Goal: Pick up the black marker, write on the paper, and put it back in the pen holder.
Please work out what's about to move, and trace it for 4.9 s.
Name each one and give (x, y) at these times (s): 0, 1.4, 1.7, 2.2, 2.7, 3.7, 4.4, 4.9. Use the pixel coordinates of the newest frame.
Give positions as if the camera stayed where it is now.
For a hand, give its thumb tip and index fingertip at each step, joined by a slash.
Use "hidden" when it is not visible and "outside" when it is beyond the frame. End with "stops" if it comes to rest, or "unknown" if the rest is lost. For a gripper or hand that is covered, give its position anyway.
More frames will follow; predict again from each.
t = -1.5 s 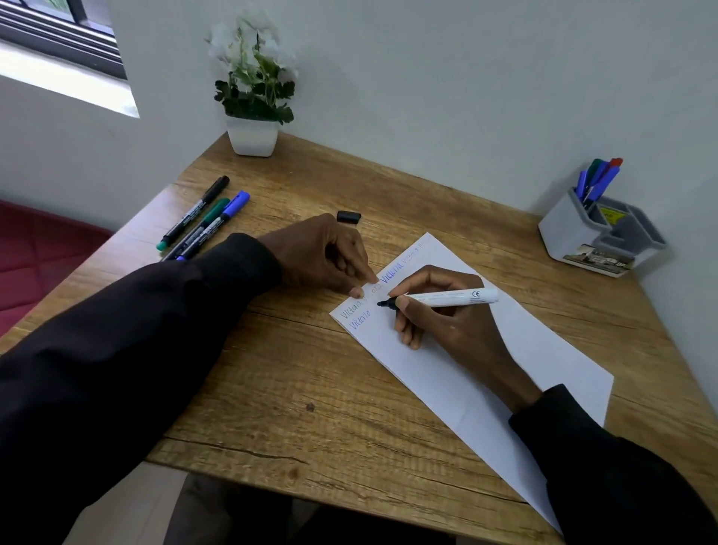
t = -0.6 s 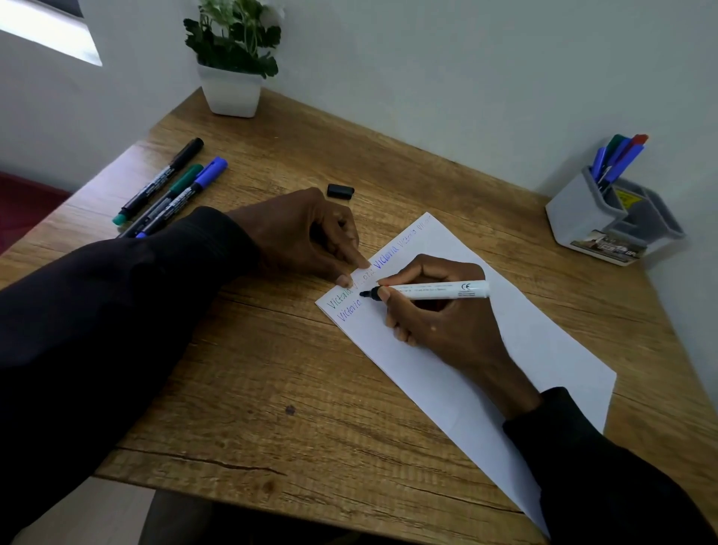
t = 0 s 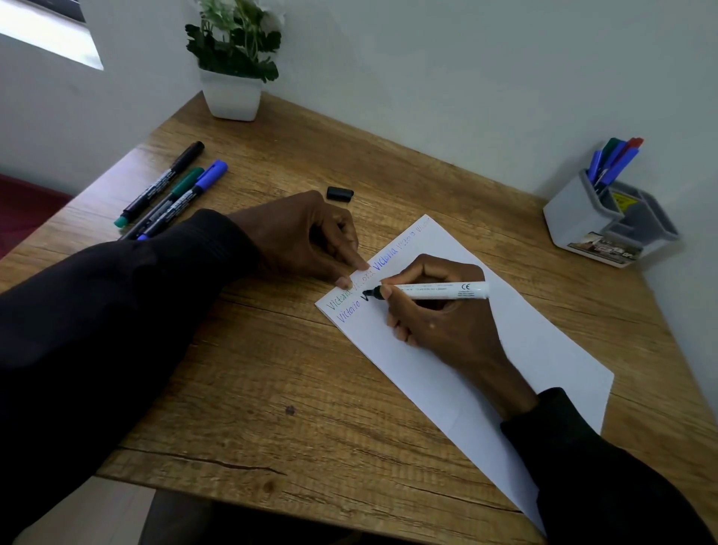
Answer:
white-barrelled black marker: (431, 291) (438, 286) (440, 286) (441, 282) (444, 280) (449, 276) (491, 251) (506, 235)
left hand: (353, 281)/(374, 264) (352, 283)/(376, 264) (352, 285)/(375, 266) (353, 283)/(378, 263) (352, 281)/(377, 262) (352, 281)/(378, 257) (351, 246)/(372, 225) (344, 198)/(353, 184)
right hand: (387, 281)/(388, 291) (396, 276)/(399, 290) (400, 275)/(404, 290) (403, 272)/(404, 286) (405, 269)/(405, 283) (413, 267)/(411, 280) (449, 240)/(437, 242) (519, 238)/(497, 225)

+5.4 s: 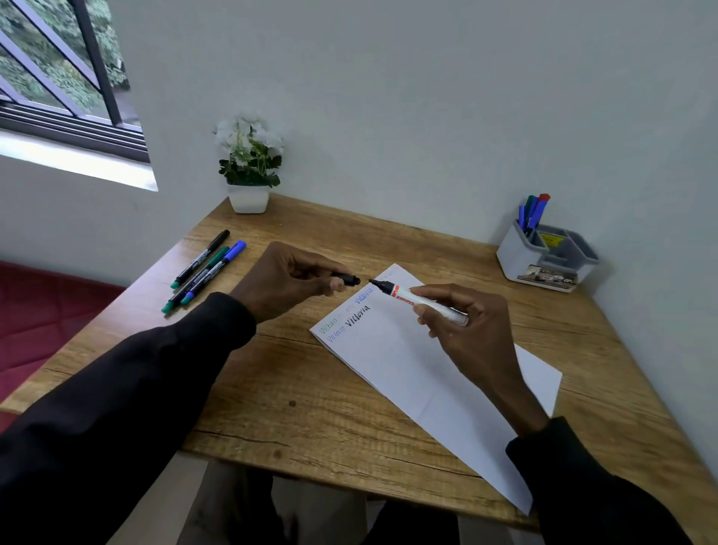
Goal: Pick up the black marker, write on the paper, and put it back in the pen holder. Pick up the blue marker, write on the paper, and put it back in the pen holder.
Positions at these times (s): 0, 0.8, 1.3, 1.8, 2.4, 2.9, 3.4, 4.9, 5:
white-barrelled black marker: (424, 303) (422, 293) (435, 284) (572, 203) (537, 231) stops
black marker cap: (347, 279) (379, 280) (423, 265) (601, 173) (544, 218) stops
blue marker: (212, 274) (212, 274) (212, 274) (212, 274) (212, 274) (212, 274) (212, 274) (416, 252) (420, 254)
blue marker cap: (234, 252) (234, 252) (234, 252) (234, 252) (234, 252) (234, 252) hidden (369, 258) (373, 259)
left hand: (340, 288)/(348, 270) (368, 282)/(381, 271) (417, 255)/(423, 250) (430, 227)/(435, 223) (424, 235)/(431, 229) (356, 235)/(363, 230) (225, 253)/(232, 245) (364, 268)/(369, 262) (367, 267)/(369, 262)
right hand: (418, 307)/(418, 287) (419, 300)/(420, 275) (429, 291)/(436, 269) (568, 204)/(612, 159) (531, 234)/(549, 207) (441, 234)/(438, 231) (282, 257)/(282, 255) (384, 238)/(381, 259) (391, 241)/(378, 266)

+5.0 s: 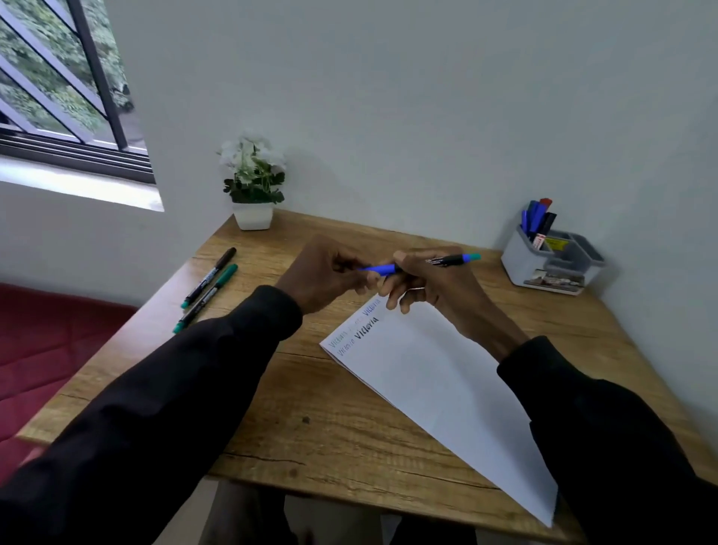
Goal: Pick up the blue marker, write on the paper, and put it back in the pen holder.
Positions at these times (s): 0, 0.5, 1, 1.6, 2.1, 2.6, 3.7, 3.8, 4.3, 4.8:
blue marker: (426, 263) (447, 269) (434, 294) (430, 302) (427, 304) (428, 303) (432, 300) stops
blue marker cap: (380, 270) (360, 274) (356, 280) (354, 274) stops
left hand: (375, 278)/(377, 274) (354, 276)/(357, 274) (353, 279)/(359, 265) (361, 310)/(367, 295) (363, 307)/(368, 295) (362, 308)/(368, 293) (359, 309)/(372, 294) stops
right hand: (397, 252)/(386, 277) (421, 265)/(398, 269) (397, 300)/(396, 304) (391, 303)/(394, 312) (388, 306)/(392, 312) (391, 305)/(394, 313) (397, 304)/(401, 311) stops

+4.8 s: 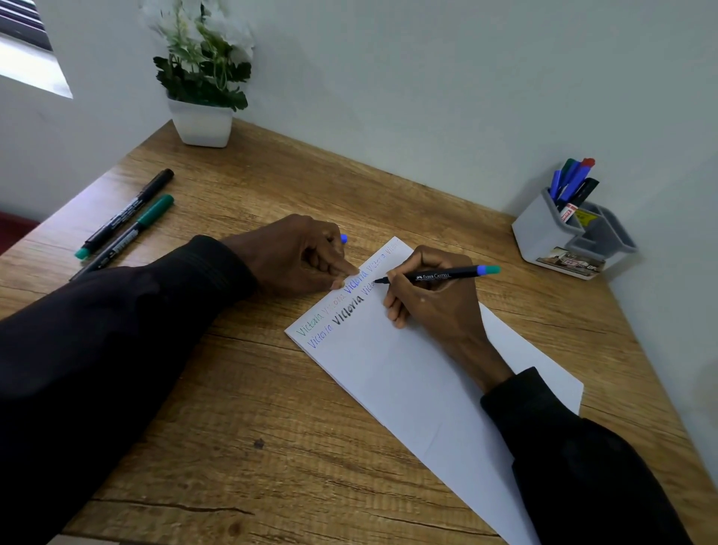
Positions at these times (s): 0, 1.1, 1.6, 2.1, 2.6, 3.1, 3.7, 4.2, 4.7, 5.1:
blue marker: (438, 274) (440, 273) (453, 266) (476, 246) (481, 270) (486, 301) (494, 292) (472, 293) (476, 270) (617, 202)
blue marker cap: (343, 239) (343, 239) (343, 239) (343, 239) (332, 249) (369, 257) (387, 259) (413, 272) (475, 227) (662, 162)
left hand: (343, 286)/(364, 271) (340, 284)/(364, 265) (343, 284)/(362, 268) (322, 235)/(322, 214) (312, 242)/(320, 233) (338, 250)/(354, 240) (357, 250)/(370, 240) (381, 257)/(396, 247) (473, 198)/(477, 198) (461, 193)/(460, 199)
right hand: (395, 274)/(396, 287) (399, 274)/(400, 286) (408, 269)/(410, 277) (461, 231)/(424, 239) (494, 265)/(469, 253) (484, 298)/(481, 285) (493, 289)/(486, 274) (470, 289)/(468, 276) (444, 265)/(470, 244) (599, 207)/(681, 134)

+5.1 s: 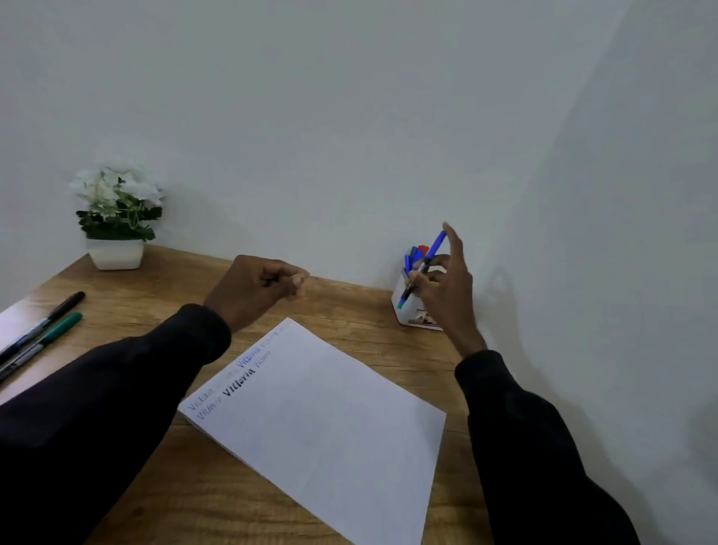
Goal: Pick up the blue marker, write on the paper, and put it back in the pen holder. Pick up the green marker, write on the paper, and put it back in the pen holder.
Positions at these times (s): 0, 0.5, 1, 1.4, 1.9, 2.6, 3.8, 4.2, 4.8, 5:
blue marker cap: (436, 244) (443, 254) (430, 268) stops
green marker: (31, 352) (31, 352) (31, 352) (31, 352) (31, 352) (25, 369) (313, 296) (316, 295) (325, 328) (324, 331)
green marker cap: (62, 327) (62, 327) (62, 327) (62, 327) hidden hidden (278, 305) (276, 304) (265, 332) (264, 334)
left hand: (305, 279)/(308, 283) (277, 284)/(281, 286) (252, 287)/(258, 282) (199, 303)/(209, 299) (40, 323)/(54, 310) outside (250, 317)/(257, 312) (247, 311)/(253, 311) (259, 338)/(259, 323) (259, 340)/(259, 324)
right hand: (418, 276)/(445, 227) (427, 274)/(446, 242) (432, 280)/(440, 253) (326, 301)/(323, 297) (175, 320)/(174, 316) (71, 345)/(31, 352) (280, 288)/(275, 309) (290, 291)/(265, 304) (290, 333)/(290, 342) (286, 337)/(289, 342)

